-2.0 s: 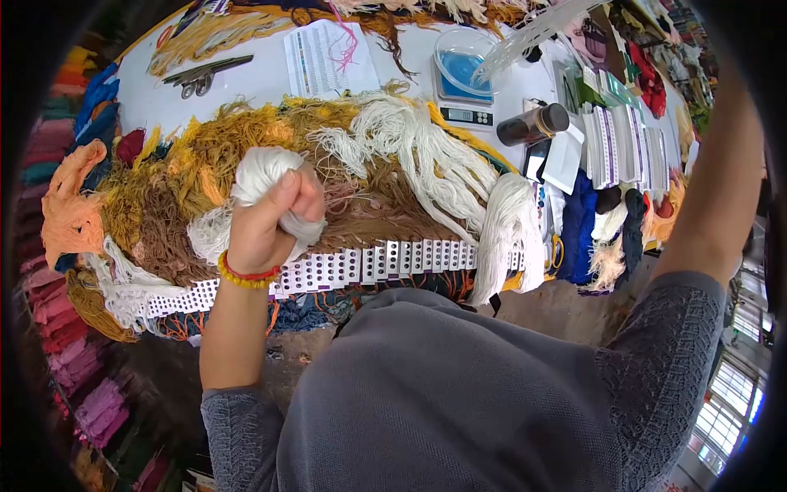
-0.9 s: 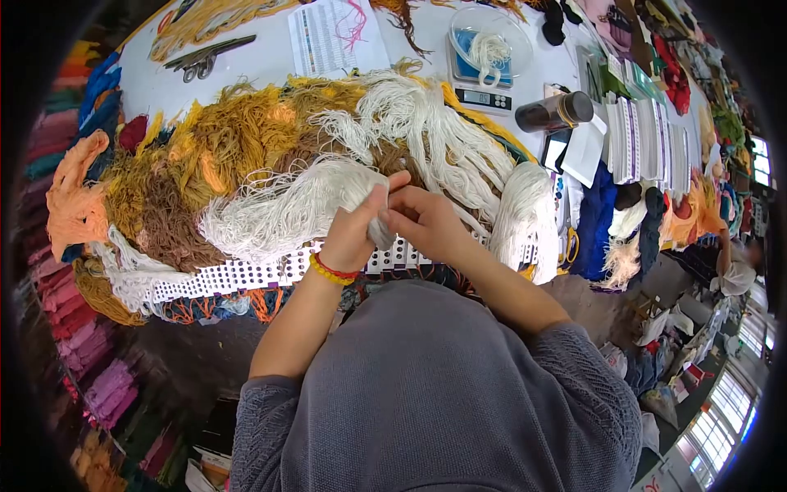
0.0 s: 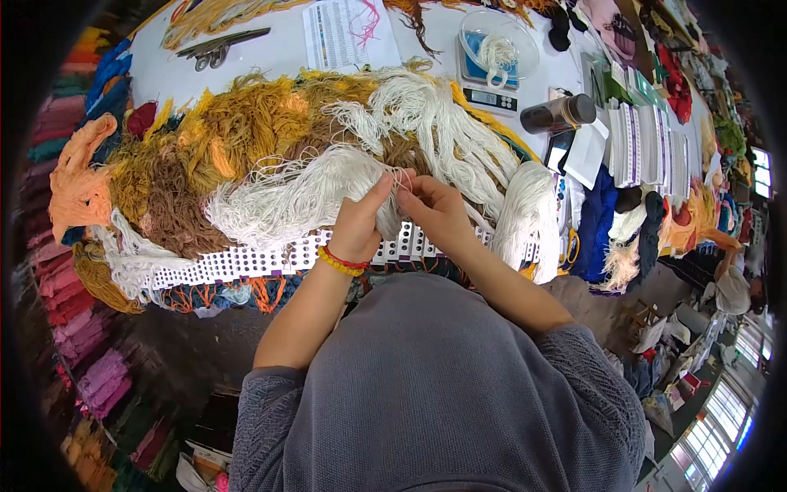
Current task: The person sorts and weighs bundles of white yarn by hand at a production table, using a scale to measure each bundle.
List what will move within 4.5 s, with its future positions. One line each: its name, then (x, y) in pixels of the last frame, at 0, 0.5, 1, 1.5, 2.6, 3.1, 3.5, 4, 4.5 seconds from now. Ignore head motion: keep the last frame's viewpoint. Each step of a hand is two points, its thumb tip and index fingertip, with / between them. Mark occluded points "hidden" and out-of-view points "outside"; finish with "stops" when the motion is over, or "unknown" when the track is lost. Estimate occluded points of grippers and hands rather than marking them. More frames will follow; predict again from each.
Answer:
large white yarn bundle: (307, 193) (309, 192) (306, 191) (304, 192) (275, 177) (277, 172) (304, 170) (317, 166) (319, 172)
left hand: (383, 174)/(408, 176) (397, 184)/(407, 176) (394, 192)/(394, 175) (378, 203)/(391, 190) (346, 169)/(349, 184) (350, 168)/(355, 180) (371, 183)/(378, 195) (387, 192)/(392, 201) (371, 200)/(378, 210)
right hand: (402, 195)/(398, 193) (401, 195)/(398, 196) (405, 191)/(402, 199) (411, 202)/(408, 212) unknown

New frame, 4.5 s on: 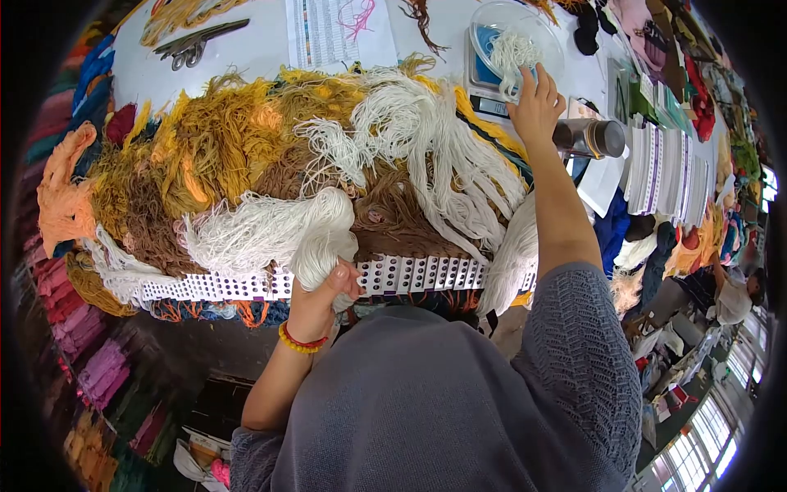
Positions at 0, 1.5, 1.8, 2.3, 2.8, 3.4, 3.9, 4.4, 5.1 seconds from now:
large white yarn bundle: (283, 231) (243, 363) (249, 356) (258, 334) (253, 328) (237, 258) (162, 231) (234, 265) (252, 257)
small white yarn bunch: (513, 55) (381, 320) hidden hidden hidden hidden hidden hidden hidden
small white yarn bunch: hidden hidden hidden hidden hidden (436, 241) (612, 229) (683, 172) (526, 51)
left hand: (343, 268)/(352, 273) (267, 348)/(317, 346) (306, 369)/(373, 331) (347, 365)/(367, 328) (321, 349)/(336, 303) (126, 270)/(140, 295) (49, 274)/(61, 279) (334, 240)/(354, 249) (332, 280)/(341, 297)
right hand: (515, 101)/(522, 70) (365, 375)/(365, 357) (348, 374)/(357, 363) (360, 353)/(368, 353) (352, 351)/(354, 347) (538, 217)/(533, 218) (687, 231)/(681, 239) unknown

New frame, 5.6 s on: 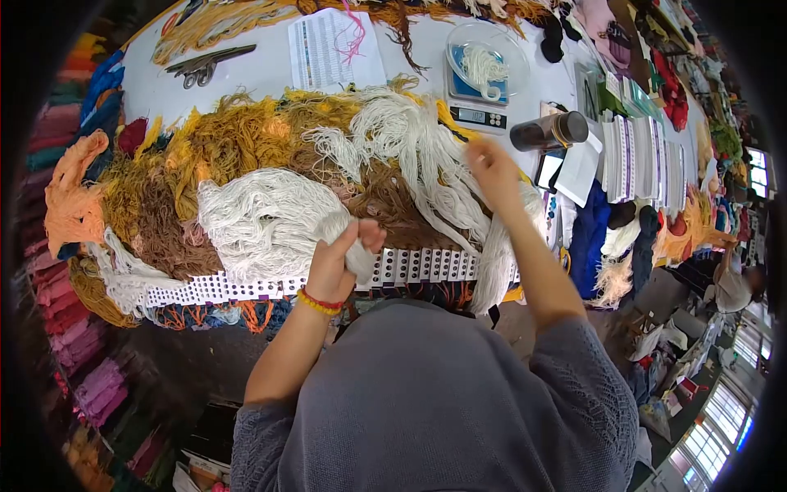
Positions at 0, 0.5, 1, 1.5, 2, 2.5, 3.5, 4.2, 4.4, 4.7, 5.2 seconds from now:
large white yarn bundle: (273, 221) (279, 227) (273, 228) (266, 219) (261, 223) (251, 257) (248, 299) (255, 284) (252, 280) (234, 271) (226, 223)
small white yarn bunch: (483, 68) (483, 68) (483, 68) (483, 68) (483, 68) (410, 212) hidden hidden hidden hidden hidden
left hand: (353, 223)/(368, 223) (377, 226)/(388, 225) (361, 214)/(379, 216) (306, 215)/(320, 220) (252, 256)/(270, 250) (314, 248)/(352, 220) (335, 312)/(374, 288) (328, 304)/(343, 285) (332, 301)/(340, 280) (289, 273)/(301, 278) (131, 215)/(139, 229)
right hand: (471, 154)/(472, 149) (389, 241)/(391, 237) (389, 230)/(388, 230) (472, 139)/(481, 143) (496, 102)/(498, 96) (396, 256)/(399, 245) (352, 322)/(359, 311) (373, 308)/(371, 307) (350, 309)/(355, 311) (367, 256)/(377, 278) (513, 149)/(513, 158)

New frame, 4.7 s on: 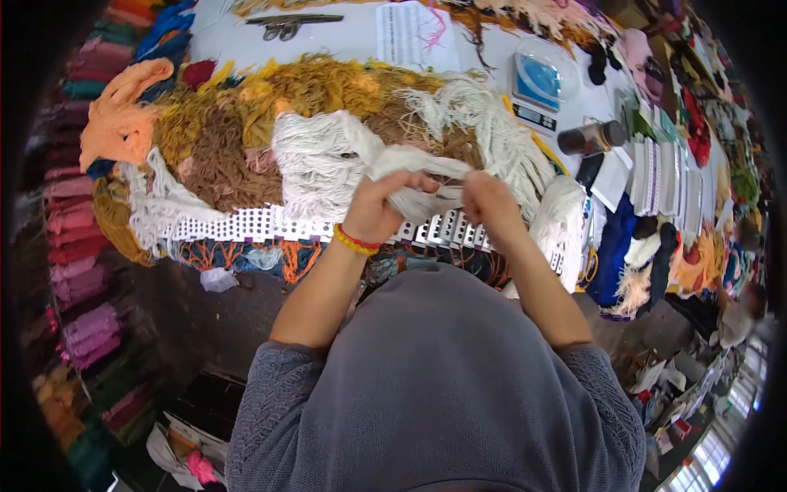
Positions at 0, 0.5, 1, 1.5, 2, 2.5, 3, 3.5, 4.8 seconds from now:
large white yarn bundle: (338, 162) (311, 144) (244, 148) (288, 116) (356, 98) (358, 116) (362, 122) (368, 127) (361, 127)
small white yarn bunch: hidden (487, 135) (596, 197) (651, 121) (617, 46) (551, 62) (547, 70) stops
left hand: (403, 169)/(412, 176) (213, 111)/(218, 125) (104, 143)/(116, 163) (293, 104)/(302, 107) (419, 115)/(421, 123) (398, 153)/(405, 164) (427, 144)/(436, 152) (457, 148)/(462, 149) (452, 164)/(453, 145)
right hand: (469, 175)/(471, 199) (571, 133)/(569, 143) (673, 207)/(674, 210) unknown

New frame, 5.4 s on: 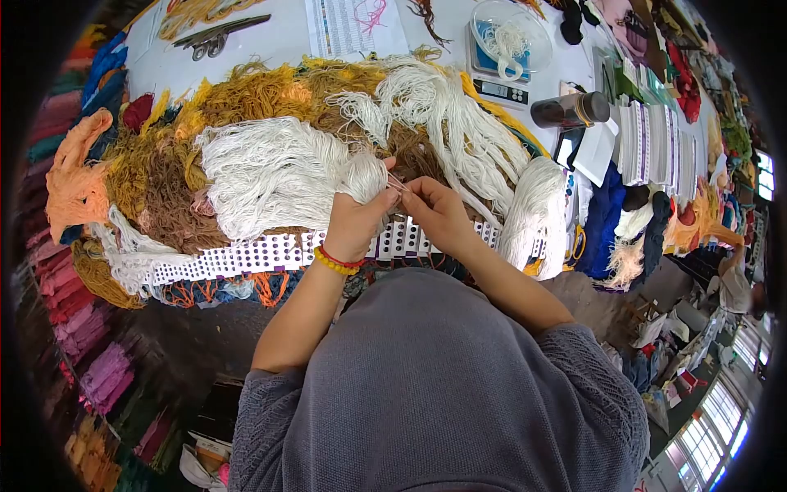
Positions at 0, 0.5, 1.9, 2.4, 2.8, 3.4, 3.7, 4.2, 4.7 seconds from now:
large white yarn bundle: (283, 175) (286, 175) (270, 193) (306, 173) (287, 203) (260, 268) (264, 267) (280, 275) (286, 257)
small white yarn bunch: (508, 46) (508, 46) (508, 46) (506, 43) (505, 102) (405, 281) hidden hidden hidden
left hand: (393, 194)/(391, 164) (390, 188)/(390, 162) (224, 251)/(241, 221) (334, 241)/(365, 226) (351, 186)/(388, 169) (347, 273)/(375, 205) (338, 249)/(386, 230) (352, 270)/(424, 255) (391, 296)/(406, 253)
right hand: (404, 197)/(404, 199) (415, 191)/(410, 195) (513, 89)/(516, 93) (505, 88)/(509, 79) (478, 178)/(480, 175) (414, 244)/(414, 225) (394, 286)/(394, 271) (390, 305)/(399, 290) (404, 295)/(412, 290)

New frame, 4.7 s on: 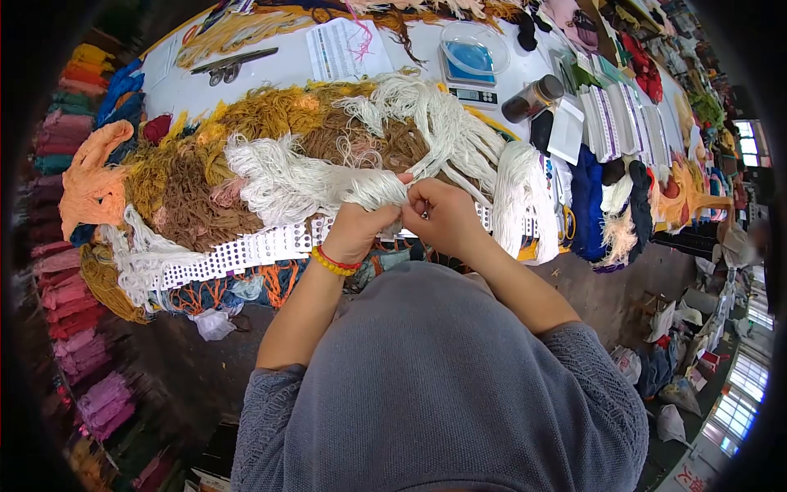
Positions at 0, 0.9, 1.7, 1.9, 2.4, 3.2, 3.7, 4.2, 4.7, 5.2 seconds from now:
large white yarn bundle: (307, 182) (307, 173) (252, 169) (217, 179) (236, 151) (327, 105) (322, 140) (324, 140) (320, 143) (319, 149)
small white yarn bunch: hidden hidden (483, 121) (531, 125) (573, 68) (502, 14) (469, 45) stops
left hand: (396, 212)/(406, 180) (377, 196)/(384, 181) (123, 168)/(129, 182) (86, 186)/(95, 186) (235, 125)/(247, 125) (325, 134)/(352, 135) (358, 157)/(371, 167) (391, 133)/(408, 134) (393, 140)/(403, 139) (394, 151)/(399, 146)
right hand: (407, 213)/(414, 208) (402, 187)/(405, 192) (573, 105)/(575, 121) (618, 125)/(620, 137) (659, 24)/(650, 30) outside (478, 77)/(482, 74) (399, 153)/(400, 154) (407, 147)/(404, 155) (406, 157)/(403, 160)

